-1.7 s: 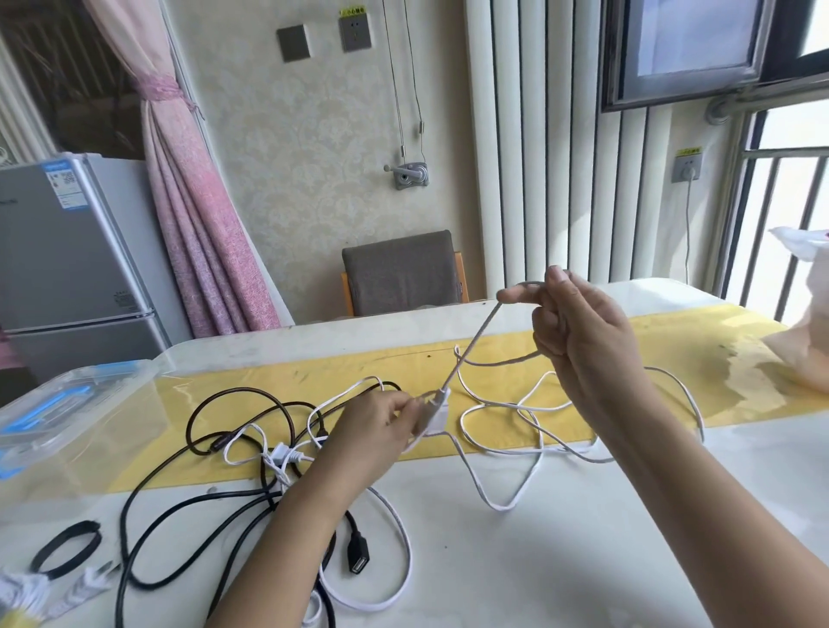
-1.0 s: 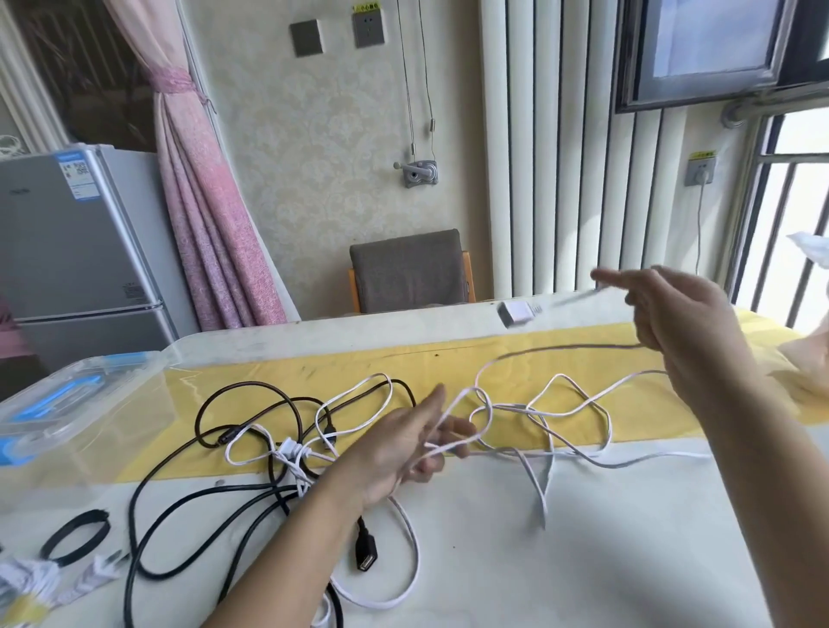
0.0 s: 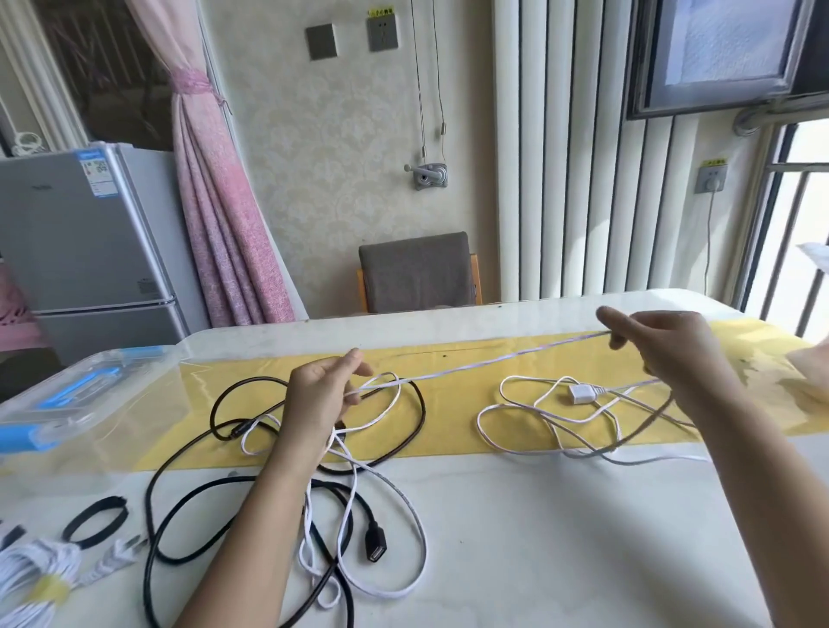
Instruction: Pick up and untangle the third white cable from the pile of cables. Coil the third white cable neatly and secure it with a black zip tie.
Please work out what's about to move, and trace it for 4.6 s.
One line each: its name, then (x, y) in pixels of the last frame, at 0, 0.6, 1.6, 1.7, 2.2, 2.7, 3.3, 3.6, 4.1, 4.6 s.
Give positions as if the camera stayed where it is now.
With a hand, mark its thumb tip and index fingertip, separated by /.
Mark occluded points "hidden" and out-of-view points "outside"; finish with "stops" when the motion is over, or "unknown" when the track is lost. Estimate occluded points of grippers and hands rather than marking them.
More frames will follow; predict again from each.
white extension cable: (486, 408) (510, 443) (488, 424) (483, 426) (498, 439) (524, 437) (500, 436) (504, 436) (527, 439) (500, 459)
left hand: (355, 351)/(368, 373) (470, 420)/(464, 434) (450, 370)/(450, 410) (456, 373)/(450, 416) (455, 390)/(449, 424) (524, 449)/(518, 491) (507, 416)/(496, 440) (520, 452)/(507, 460) (512, 447)/(512, 474) (464, 381)/(461, 415)
right hand: (594, 311)/(613, 349) (579, 403)/(579, 388) (493, 359)/(489, 339) (485, 398)/(478, 377) (441, 397)/(399, 380) (522, 305)/(488, 308) (471, 391)/(442, 356) (507, 320)/(478, 326) (516, 353)/(490, 323) (461, 363)/(450, 415)

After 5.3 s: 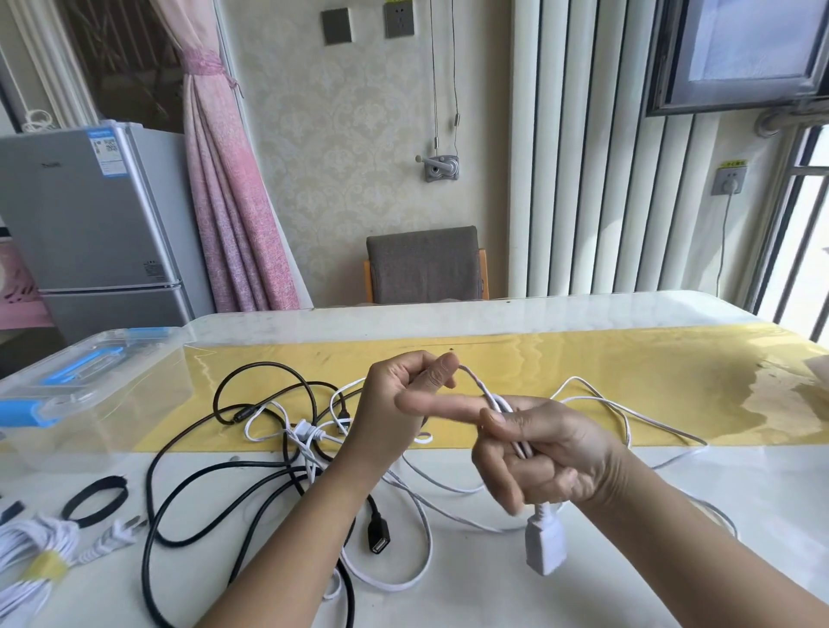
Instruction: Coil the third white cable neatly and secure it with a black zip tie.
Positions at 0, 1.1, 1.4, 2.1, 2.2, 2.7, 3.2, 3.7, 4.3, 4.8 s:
white extension cable: (518, 447) (520, 449) (510, 453) (522, 435) (520, 425) (540, 418) (519, 444) (477, 436) (528, 414) (534, 411)
left hand: (465, 360)/(456, 394) (497, 398)/(489, 431) (433, 339)/(444, 357) (428, 357)/(430, 389) (459, 377)/(457, 416) (517, 426)/(505, 461) (411, 338)/(420, 377) (390, 324)/(397, 358) (495, 399)/(471, 455) (504, 405)/(478, 460)
right hand: (463, 413)/(395, 404) (521, 355)/(500, 328) (489, 353)/(467, 406) (505, 386)/(444, 335) (525, 344)/(484, 292) (524, 321)/(506, 297) (488, 346)/(485, 422) (451, 476)/(408, 476) (499, 370)/(475, 300) (503, 340)/(492, 334)

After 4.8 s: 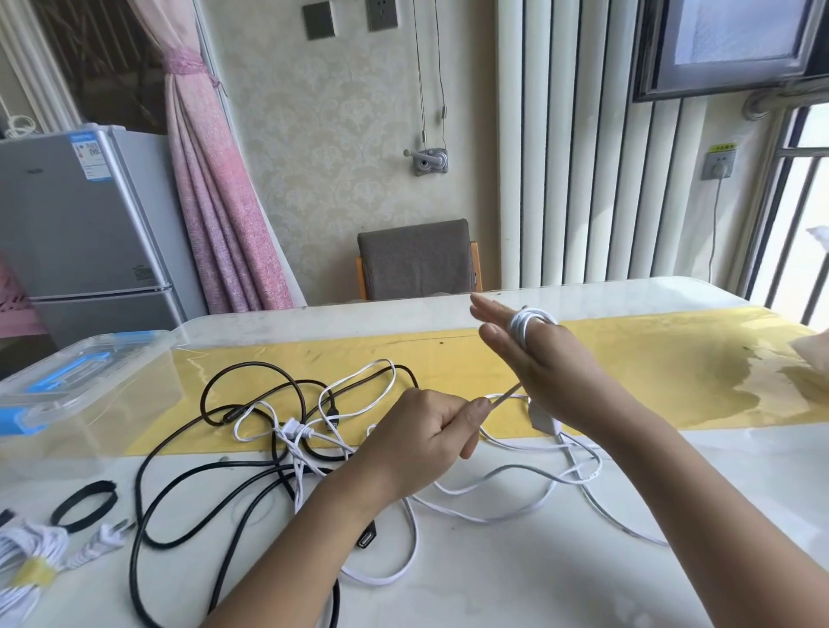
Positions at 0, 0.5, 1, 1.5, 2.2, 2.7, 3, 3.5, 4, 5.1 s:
white extension cable: (516, 401) (480, 424) (442, 441) (487, 425) (491, 421) (481, 406) (472, 427) (471, 429) (517, 400) (458, 430)
left hand: (485, 397)/(461, 453) (395, 332)/(392, 398) (401, 323)/(375, 387) (460, 388)/(446, 444) (478, 415)/(447, 444) (429, 365)/(389, 396) (394, 335)/(392, 363) (422, 348)/(421, 382) (513, 428)/(490, 479) (413, 347)/(385, 396)
right hand: (483, 332)/(474, 326) (425, 373)/(440, 413) (389, 465)/(405, 535) (466, 358)/(404, 349) (452, 363)/(442, 358) (486, 350)/(497, 373) (439, 396)/(443, 452) (444, 351)/(432, 434) (513, 295)/(474, 328) (418, 441)/(485, 432)

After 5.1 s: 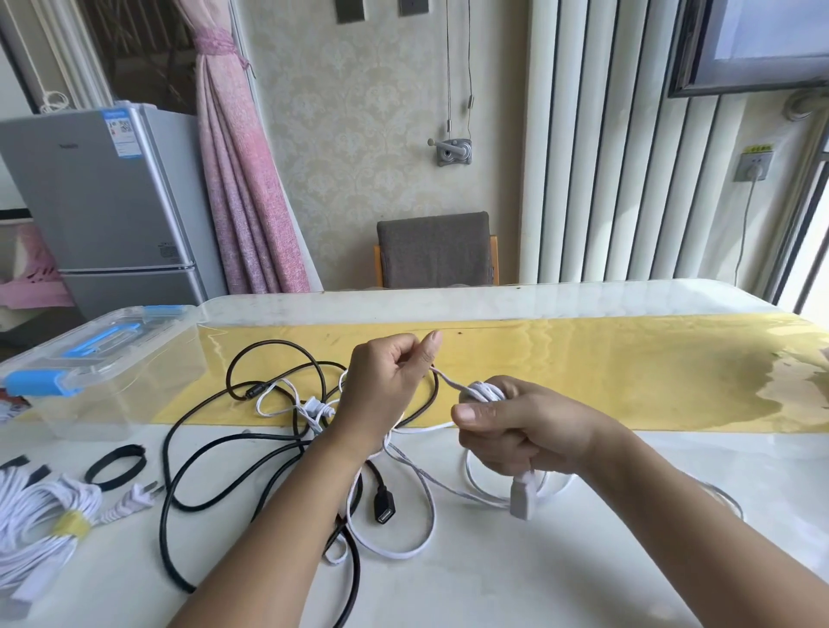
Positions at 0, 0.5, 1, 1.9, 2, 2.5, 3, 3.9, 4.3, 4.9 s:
white extension cable: (482, 414) (508, 397) (529, 398) (454, 418) (446, 418) (485, 409) (578, 392) (497, 404) (480, 440) (593, 379)
left hand: (440, 332)/(407, 379) (495, 379)/(464, 434) (532, 415)/(513, 445) (409, 317)/(378, 364) (401, 321)/(374, 365) (485, 366)/(473, 423) (550, 427)/(526, 464) (468, 349)/(463, 366) (474, 378)/(455, 400) (546, 437)/(507, 456)
right hand: (446, 420)/(510, 417) (530, 277)/(562, 336) (497, 323)/(532, 383) (421, 396)/(480, 446) (410, 421)/(477, 450) (510, 318)/(554, 380) (587, 275)/(575, 312) (458, 424)/(532, 443) (475, 467)/(453, 533) (603, 266)/(592, 306)

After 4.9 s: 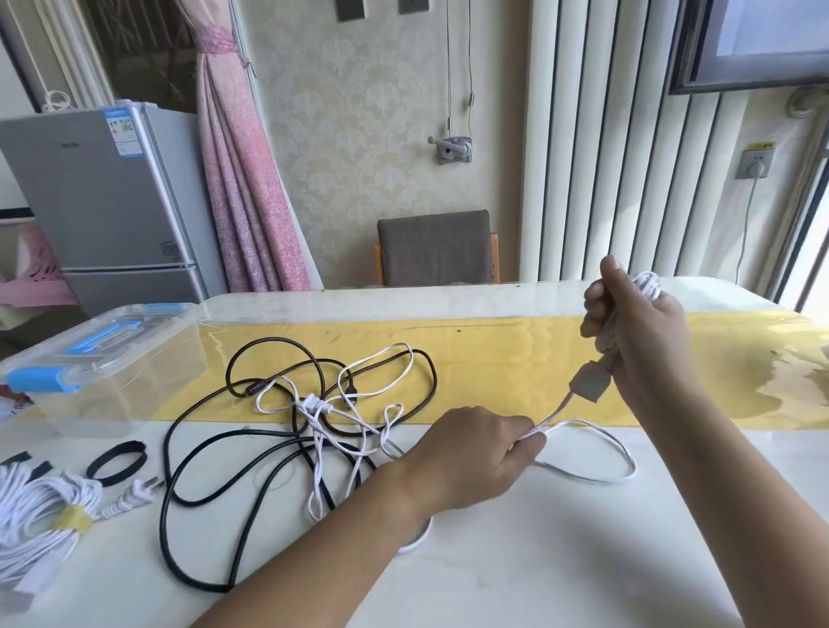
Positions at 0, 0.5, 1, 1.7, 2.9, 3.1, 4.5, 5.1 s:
white extension cable: (589, 375) (522, 384) (492, 398) (565, 350) (497, 388) (491, 392) (537, 340) (466, 395)
left hand: (542, 433)/(504, 452) (503, 373)/(493, 391) (483, 358)/(448, 366) (529, 396)/(518, 430) (464, 341)/(447, 350) (468, 346)/(440, 372) (426, 311)/(434, 337) (430, 310)/(432, 343)
right hand: (600, 262)/(589, 302) (492, 349)/(516, 393) (460, 415)/(519, 447) (593, 248)/(550, 254) (458, 396)/(482, 436) (456, 408)/(481, 462) (524, 325)/(516, 319) (445, 372)/(447, 426)

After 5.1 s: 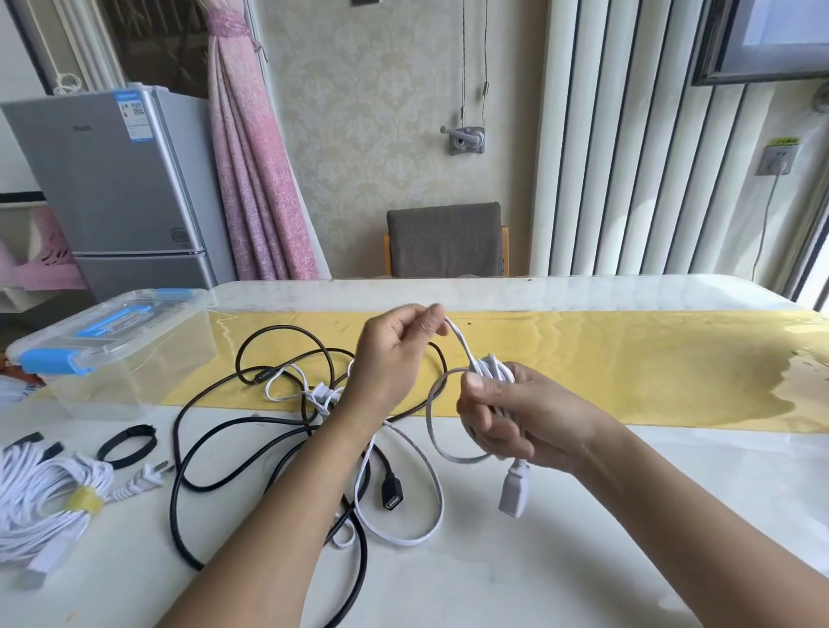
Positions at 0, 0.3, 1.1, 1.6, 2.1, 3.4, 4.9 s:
white extension cable: (482, 388) (491, 389) (503, 401) (477, 415) (530, 377) (541, 364) (544, 366)
left hand: (445, 300)/(446, 334) (459, 335)/(504, 369) (457, 308)/(454, 337) (421, 277)/(411, 319) (467, 391)/(473, 417) (432, 297)/(398, 317) (540, 426)/(517, 384)
right hand: (463, 364)/(463, 419) (482, 325)/(459, 358) (487, 365)/(473, 396) (464, 406)/(419, 399) (525, 349)/(502, 311) (536, 321)/(504, 293) (531, 332)/(488, 295)

